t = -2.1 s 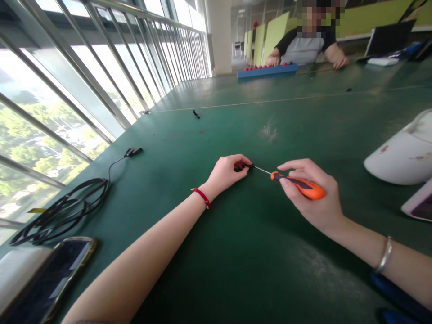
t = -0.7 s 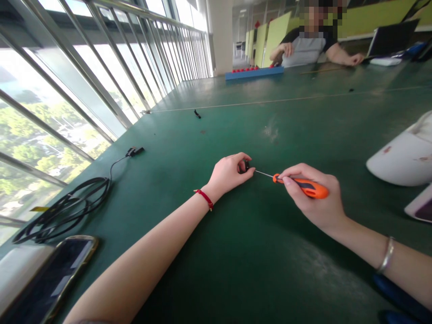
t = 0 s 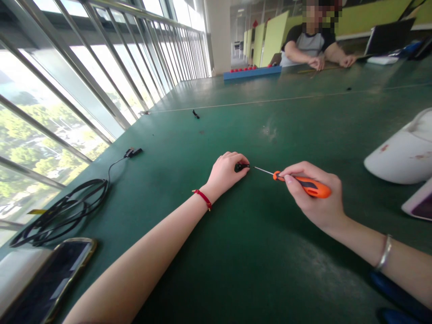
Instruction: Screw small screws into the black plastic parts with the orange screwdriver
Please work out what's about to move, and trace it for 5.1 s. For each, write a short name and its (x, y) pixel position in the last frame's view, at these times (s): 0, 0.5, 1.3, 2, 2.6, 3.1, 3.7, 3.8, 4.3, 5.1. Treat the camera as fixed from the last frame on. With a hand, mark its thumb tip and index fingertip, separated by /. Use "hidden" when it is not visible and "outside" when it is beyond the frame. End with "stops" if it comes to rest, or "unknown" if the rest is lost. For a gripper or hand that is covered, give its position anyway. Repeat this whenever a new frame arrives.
right hand: (284, 179)/(283, 182) (282, 180)/(281, 184) (282, 180)/(280, 184) (283, 178)/(282, 181) (282, 178)/(281, 179) (281, 179)/(282, 173) (284, 179)/(291, 159) (280, 180)/(283, 166) (281, 179)/(285, 168) (280, 179)/(286, 162)

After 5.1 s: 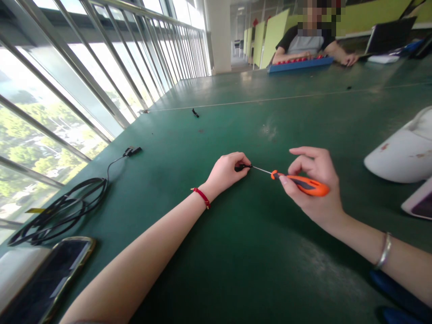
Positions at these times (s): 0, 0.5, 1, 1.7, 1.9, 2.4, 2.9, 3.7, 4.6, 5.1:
right hand: (280, 177)/(286, 160) (280, 179)/(286, 162) (279, 177)/(281, 174) (280, 177)/(284, 166) (278, 179)/(284, 164) (278, 179)/(282, 172) (278, 180)/(283, 171) (278, 179)/(281, 176) (278, 178)/(279, 174) (279, 176)/(282, 165)

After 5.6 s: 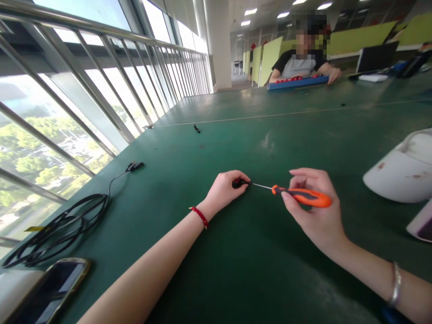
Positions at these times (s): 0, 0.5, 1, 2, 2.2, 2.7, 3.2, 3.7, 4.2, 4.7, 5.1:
orange and black screwdriver: (300, 194) (301, 200) (299, 201) (298, 202) (299, 200) (298, 203) (297, 203) (296, 204) (296, 204) (294, 198) (295, 199)
right hand: (282, 194)/(291, 175) (280, 194)/(284, 182) (277, 196)/(281, 190) (278, 196)/(283, 190) (281, 197)/(289, 178) (280, 197)/(284, 181) (278, 198)/(281, 183) (278, 200)/(278, 192) (278, 200)/(277, 194) (279, 199)/(280, 187) (280, 198)/(282, 187)

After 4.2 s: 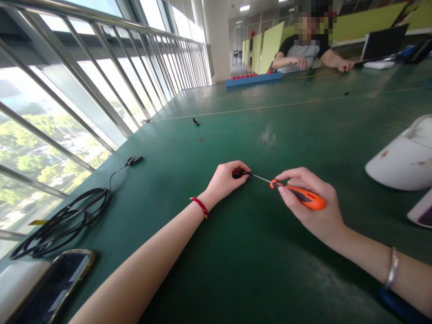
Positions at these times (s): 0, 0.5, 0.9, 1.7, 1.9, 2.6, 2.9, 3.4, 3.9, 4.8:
orange and black screwdriver: (297, 193) (295, 187) (297, 188) (299, 186) (299, 190) (290, 191) (290, 191) (290, 191) (295, 180) (281, 181)
small black plastic part: (241, 173) (241, 173) (241, 173) (242, 173) (242, 174) (240, 173) (240, 173) (239, 172) (249, 169) (264, 182)
left hand: (248, 176)/(251, 173) (248, 176)/(251, 173) (248, 176)/(251, 173) (248, 176)/(251, 173) (248, 176)/(251, 173) (244, 174)/(245, 171) (245, 173)/(244, 174) (245, 171)/(245, 173) (250, 171)/(250, 170) (265, 185)/(263, 182)
right hand: (279, 189)/(278, 183) (280, 189)/(281, 176) (281, 187)/(283, 176) (280, 185)/(284, 176) (280, 186)/(286, 168) (275, 191)/(273, 191) (275, 191)/(274, 191) (275, 192)/(274, 192) (280, 182)/(278, 176) (271, 186)/(268, 183)

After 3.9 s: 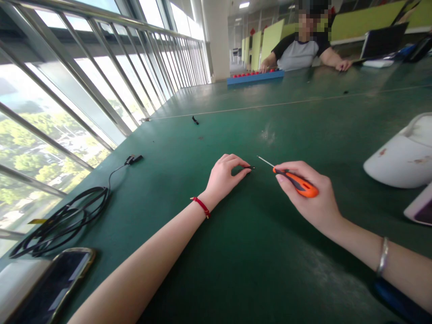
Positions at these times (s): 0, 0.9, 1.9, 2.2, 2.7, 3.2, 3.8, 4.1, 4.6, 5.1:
orange and black screwdriver: (294, 178) (280, 179) (282, 178) (281, 179) (279, 183) (280, 183) (277, 185) stops
small black plastic part: (248, 167) (264, 181) (243, 175) (232, 171) (115, 191) (124, 191) stops
left hand: (249, 169)/(249, 169) (264, 183)/(262, 181) (248, 176)/(247, 176) (237, 172)/(238, 172) (121, 191)/(119, 195) (121, 191)/(118, 191) (120, 194)/(116, 194) (120, 194)/(117, 194) (123, 192)/(119, 190) (125, 192)/(121, 193)
right hand: (279, 180)/(277, 174) (270, 184)/(267, 182) (272, 184)/(267, 180) (273, 186)/(268, 181) (271, 190)/(265, 185) (270, 190)/(265, 186) (270, 192)/(263, 188) stops

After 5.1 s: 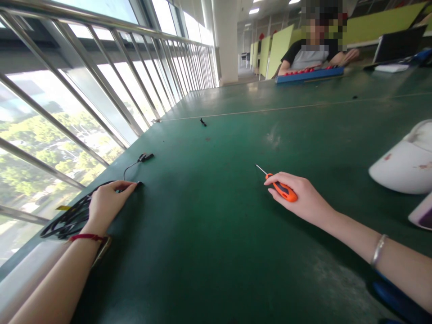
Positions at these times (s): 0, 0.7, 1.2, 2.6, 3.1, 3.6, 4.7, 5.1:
orange and black screwdriver: (280, 185) (280, 185) (280, 184) (303, 186) (302, 186) (302, 183) (302, 171) (302, 179)
small black plastic part: (138, 184) (138, 185) (177, 174) (247, 172) stops
left hand: (138, 185)/(134, 187) (138, 185)/(134, 185) (180, 178)/(177, 173) (252, 173)/(255, 171) stops
right hand: (271, 193)/(266, 189) (271, 194)/(265, 188) (269, 190)/(265, 185) (287, 181)/(289, 185) (285, 181)/(287, 183) (286, 178)/(288, 177) (290, 178)/(298, 162) (289, 177)/(291, 171)

